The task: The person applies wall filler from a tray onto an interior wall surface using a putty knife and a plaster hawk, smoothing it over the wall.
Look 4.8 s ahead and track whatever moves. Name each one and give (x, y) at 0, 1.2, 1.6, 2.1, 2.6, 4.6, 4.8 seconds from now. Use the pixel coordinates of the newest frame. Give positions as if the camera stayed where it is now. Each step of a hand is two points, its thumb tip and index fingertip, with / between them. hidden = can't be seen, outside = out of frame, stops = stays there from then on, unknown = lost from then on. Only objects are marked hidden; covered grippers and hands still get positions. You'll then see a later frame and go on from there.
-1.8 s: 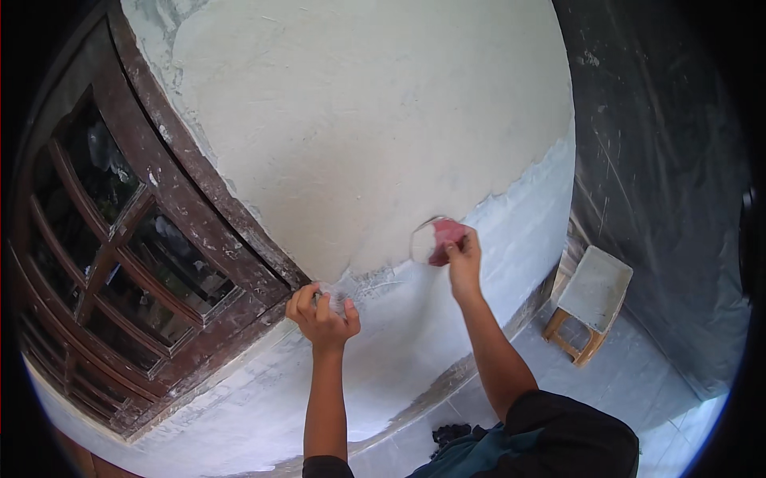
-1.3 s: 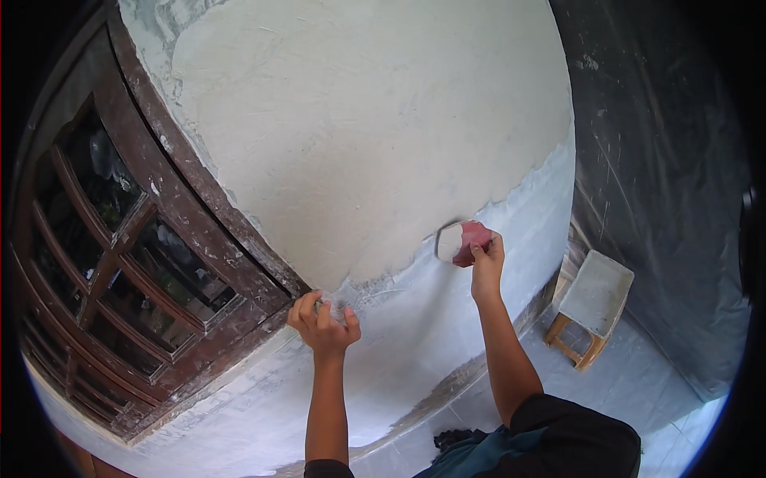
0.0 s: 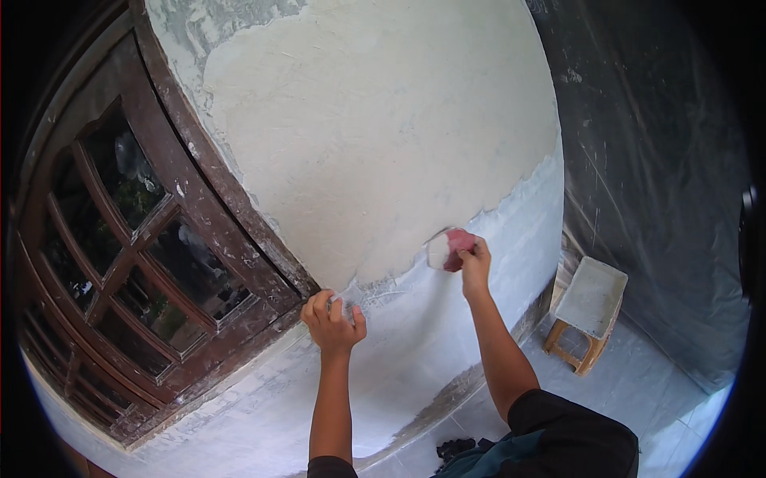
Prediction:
red plastic putty scraper: (450, 250) (560, 308) (582, 325) (591, 327) (611, 313) (603, 287) (603, 288)
left hand: (351, 307)/(336, 298) (530, 342)/(534, 326) (558, 353)/(561, 339) (565, 348)/(565, 333) (572, 348)/(570, 333) (585, 341)/(582, 331) (584, 341)/(582, 331)
right hand: (458, 249)/(461, 239) (567, 308)/(567, 305) (588, 323)/(587, 322) (598, 327)/(598, 324) (616, 311)/(617, 307) (606, 287)/(605, 286) (606, 287)/(605, 288)

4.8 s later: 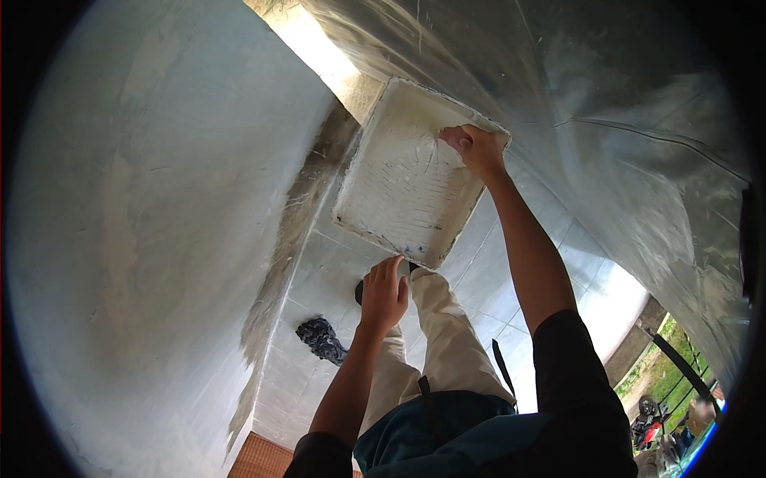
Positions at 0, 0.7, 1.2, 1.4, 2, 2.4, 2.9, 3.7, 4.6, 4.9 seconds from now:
red plastic putty scraper: (454, 139) (463, 145) (457, 152) (453, 167) (344, 209) (227, 309) (162, 422) (139, 461) outside outside
left hand: (403, 280)/(398, 256) (398, 287)/(391, 264) (397, 287)/(391, 265) (395, 287)/(388, 265) (296, 302)/(276, 281) (229, 366)/(199, 359) (186, 426)/(162, 431) (166, 453)/(149, 461) outside outside
right hand: (462, 139)/(459, 136) (470, 143)/(472, 136) (466, 148)/(466, 141) (461, 159)/(458, 151) (352, 201)/(338, 187) (228, 300)/(215, 283) (166, 429)/(148, 410) (141, 465)/(125, 453) outside outside

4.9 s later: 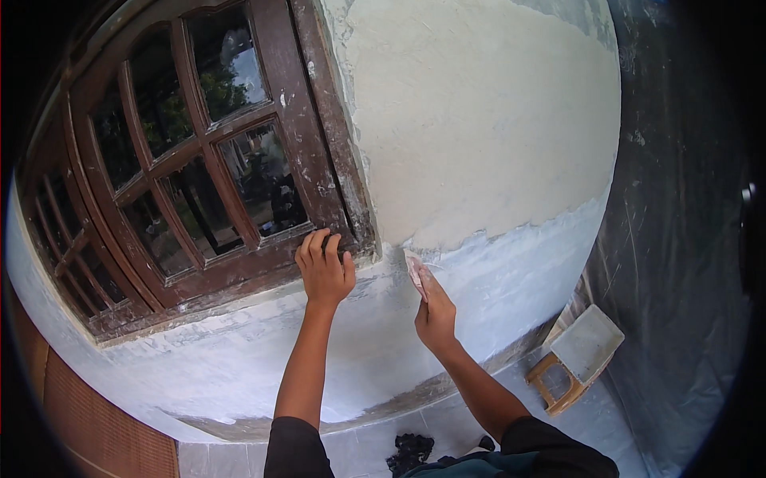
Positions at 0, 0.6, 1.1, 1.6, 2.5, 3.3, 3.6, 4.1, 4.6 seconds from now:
red plastic putty scraper: (418, 275) (399, 274) (409, 297) (416, 241) (443, 238) (441, 250) (460, 243) (425, 246) (442, 250)
left hand: (345, 254)/(338, 235) (356, 265)/(345, 247) (357, 265)/(345, 247) unknown
right hand: (428, 295)/(423, 270) (401, 292)/(399, 273) (421, 310)/(414, 295) (435, 243)/(428, 226) (449, 241)/(453, 224) (448, 254)/(455, 240) (461, 247)/(469, 234) (443, 248)/(451, 233) (452, 256)/(457, 244)

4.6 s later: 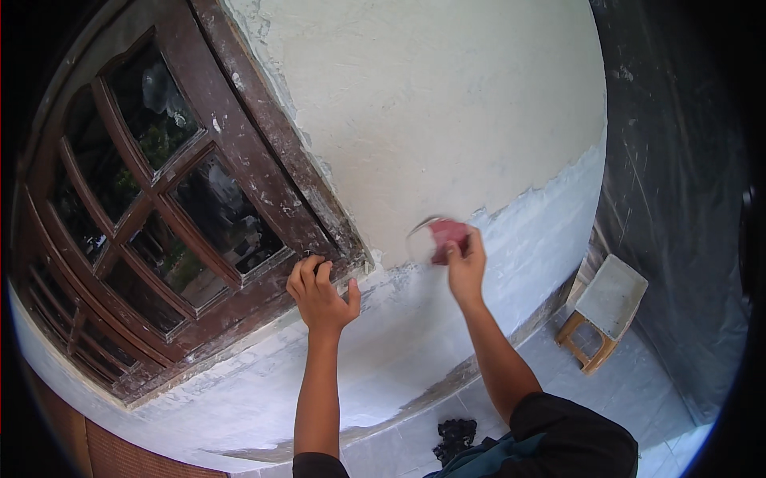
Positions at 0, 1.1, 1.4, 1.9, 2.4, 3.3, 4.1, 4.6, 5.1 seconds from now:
red plastic putty scraper: (439, 240) (415, 241) (389, 235) (388, 231) (391, 218) (411, 254) (437, 249) (417, 253) (438, 246)
right hand: (452, 244)/(455, 230) (439, 241)/(427, 223) (418, 231)/(394, 219) (417, 225)/(392, 213) (421, 222)/(397, 208) (428, 253)/(429, 239) (448, 251)/(453, 237) (434, 253)/(439, 240) (449, 248)/(454, 235)

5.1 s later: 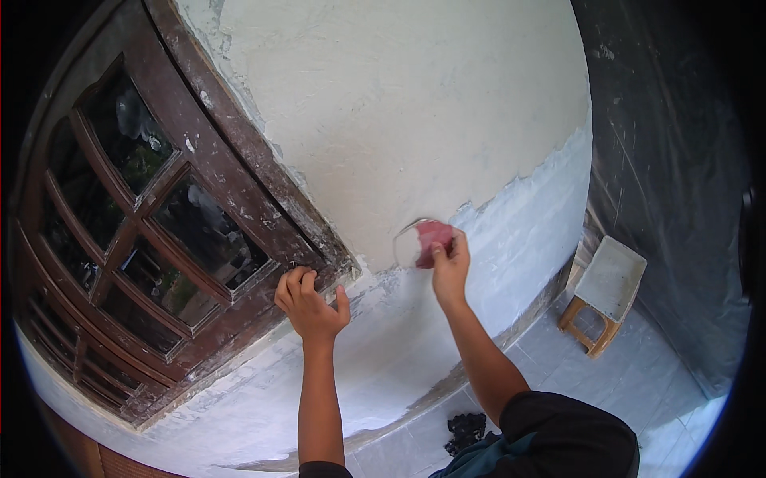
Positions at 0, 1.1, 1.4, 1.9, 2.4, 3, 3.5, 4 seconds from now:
red plastic putty scraper: (426, 243) (458, 238) (428, 243) (449, 237) (458, 226) (450, 237) (440, 242) (433, 243)
right hand: (437, 244)/(442, 230) (462, 240)/(467, 228) (439, 245)/(442, 232) (457, 240)/(462, 227) (463, 228)/(467, 217) (456, 238)/(461, 227) (450, 243)/(455, 231) (447, 242)/(451, 232)

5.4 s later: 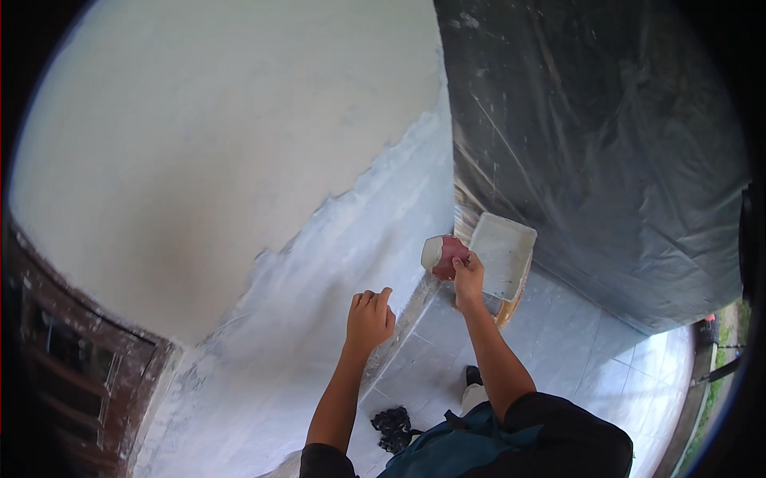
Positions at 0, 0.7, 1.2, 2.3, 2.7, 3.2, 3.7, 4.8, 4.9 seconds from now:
red plastic putty scraper: (445, 257) (513, 257) (519, 264) (505, 241) (502, 245) (500, 246) (502, 249) (507, 259) (506, 259)
left hand: (385, 308)/(389, 292) (468, 293)/(471, 279) (479, 304)/(479, 289) (492, 299)/(489, 284) unknown
right hand: (454, 258)/(455, 251) (518, 259)/(517, 257) (526, 264)/(525, 262) (511, 240)/(506, 240) (506, 244)/(500, 245) (505, 243)/(501, 244) (505, 246)/(502, 244) (508, 254)/(508, 252) (508, 255)/(508, 253)

